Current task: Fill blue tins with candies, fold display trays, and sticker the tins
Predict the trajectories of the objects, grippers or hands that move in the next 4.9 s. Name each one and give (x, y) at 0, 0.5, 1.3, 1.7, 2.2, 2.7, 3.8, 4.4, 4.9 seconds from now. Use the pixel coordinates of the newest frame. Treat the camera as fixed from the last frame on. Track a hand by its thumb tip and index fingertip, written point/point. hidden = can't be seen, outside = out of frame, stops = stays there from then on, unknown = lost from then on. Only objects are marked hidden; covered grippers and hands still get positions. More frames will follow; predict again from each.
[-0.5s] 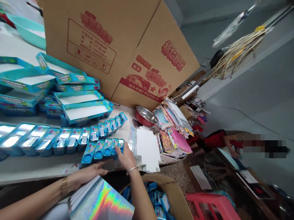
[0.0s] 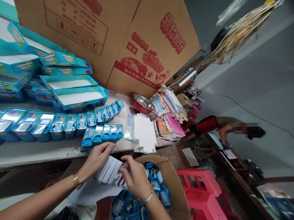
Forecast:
holographic sticker sheet: (110, 172) (111, 178) (105, 193) (93, 183) (86, 176) (86, 178) (101, 189) (97, 171) (97, 165)
silver sticker strip: hidden hidden (108, 161) (91, 147) (87, 142) stops
silver sticker strip: hidden hidden hidden hidden hidden hidden (106, 159) (97, 142) (98, 138)
left hand: (115, 145)/(118, 147) (120, 159)/(115, 168) (103, 184)/(111, 160) (94, 152)/(95, 163) (89, 147)/(88, 161) (90, 155)/(90, 162) (101, 178)/(109, 155) (98, 146)/(95, 158) (97, 145)/(97, 152)
right hand: (123, 170)/(120, 159) (122, 168)/(118, 161) (116, 148)/(116, 152) (94, 137)/(94, 140) (88, 134)/(88, 135) (95, 131)/(89, 128) (112, 147)/(111, 151) (99, 131)/(99, 133) (97, 132)/(95, 127)

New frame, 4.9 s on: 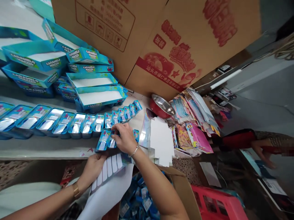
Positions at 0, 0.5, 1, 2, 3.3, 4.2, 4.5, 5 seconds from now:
holographic sticker sheet: (109, 171) (110, 197) (115, 195) (116, 189) (123, 172) (122, 169) (121, 168) (118, 176)
silver sticker strip: hidden hidden hidden (135, 171) (121, 145) stops
left hand: (111, 151)/(111, 156) (121, 180)/(122, 182) (127, 176)/(122, 183) (123, 179)/(129, 156) (124, 153)/(122, 162) (124, 151)/(124, 158) (123, 150)/(123, 156) (123, 163)/(123, 155)
right hand: (113, 136)/(111, 131) (130, 170)/(128, 163) (139, 180)/(134, 170) (142, 160)/(140, 164) (123, 137)/(123, 138) (123, 136)/(122, 136) (122, 136)/(121, 129) (143, 146)/(140, 142)

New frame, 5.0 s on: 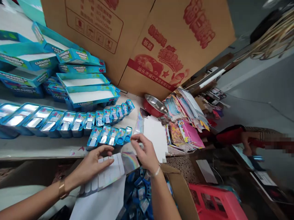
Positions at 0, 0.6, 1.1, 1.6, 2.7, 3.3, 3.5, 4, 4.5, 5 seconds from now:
holographic sticker sheet: (108, 172) (120, 179) (117, 184) (120, 177) (114, 176) (121, 187) (122, 187) (124, 184) (133, 168) (133, 162)
silver sticker strip: hidden hidden hidden (123, 148) (120, 140) stops
silver sticker strip: hidden hidden hidden hidden hidden hidden hidden (142, 152) (133, 144) (131, 137)
left hand: (114, 158)/(114, 151) (125, 165)/(124, 169) (128, 165)/(121, 173) (125, 156)/(124, 162) (121, 156)/(120, 164) (134, 168)/(128, 177) (135, 168)/(128, 177) (133, 174)/(133, 152) (136, 149)/(134, 154) (135, 142)/(134, 147)
right hand: (132, 140)/(129, 137) (134, 169)/(131, 165) (136, 174)/(131, 172) (126, 139)/(126, 141) (131, 131)/(128, 125) (140, 173)/(135, 166) (141, 173)/(137, 169) (144, 147)/(144, 150) (134, 138)/(135, 139) (133, 131)/(132, 132)

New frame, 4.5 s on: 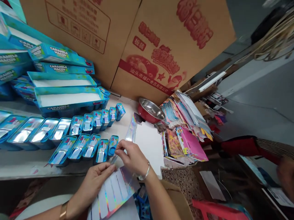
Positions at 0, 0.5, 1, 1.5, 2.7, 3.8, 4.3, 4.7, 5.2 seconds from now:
three blue candy tins: (79, 148) (79, 148) (79, 148) (79, 148) (97, 145) stops
pair of blue candy tins: (107, 149) (107, 149) (107, 149) (109, 145) (114, 145) stops
pair of blue candy tins: hidden hidden hidden hidden hidden (104, 93) (81, 119) (52, 155) (48, 155)
holographic sticker sheet: (113, 193) (113, 184) (113, 185) (110, 181) (81, 187) hidden hidden hidden outside
silver sticker strip: (114, 159) (113, 150) (113, 150) (113, 149) hidden hidden hidden hidden hidden
left hand: (118, 166)/(116, 173) (117, 157)/(117, 163) (117, 158)/(118, 162) (115, 158)/(115, 161) (83, 165)/(84, 142) unknown
right hand: (117, 151)/(117, 153) (117, 141)/(115, 143) (115, 142)/(114, 143) (114, 141)/(113, 136) (113, 140)/(124, 130) (102, 99)/(106, 90) (68, 131)/(104, 105) (35, 162)/(72, 148) outside

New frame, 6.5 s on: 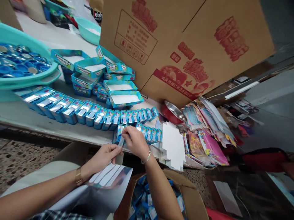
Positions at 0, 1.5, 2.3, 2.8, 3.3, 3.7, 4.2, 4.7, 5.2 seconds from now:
pair of blue candy tins: (120, 133) (120, 133) (120, 133) (120, 133) (120, 133) (120, 133) (124, 132) (123, 134) (129, 131)
holographic sticker sheet: (109, 178) (110, 172) (115, 184) (119, 184) (126, 182) (127, 174) (123, 171) (110, 175) hidden
silver sticker strip: hidden hidden hidden (141, 156) (129, 142) (128, 138) (127, 134) (127, 136) hidden
left hand: (124, 147)/(122, 156) (123, 149)/(118, 157) (131, 159)/(119, 168) (131, 170)/(134, 154) (133, 146)/(133, 155) (132, 143)/(131, 152) (130, 144)/(129, 151) (122, 152)/(121, 156) unknown
right hand: (124, 134)/(123, 137) (132, 128)/(129, 125) (138, 174)/(135, 167) (149, 148)/(147, 151) (132, 133)/(131, 135) (130, 130)/(129, 131) (128, 129)/(127, 122) (127, 127)/(125, 120) (122, 137)/(120, 126)

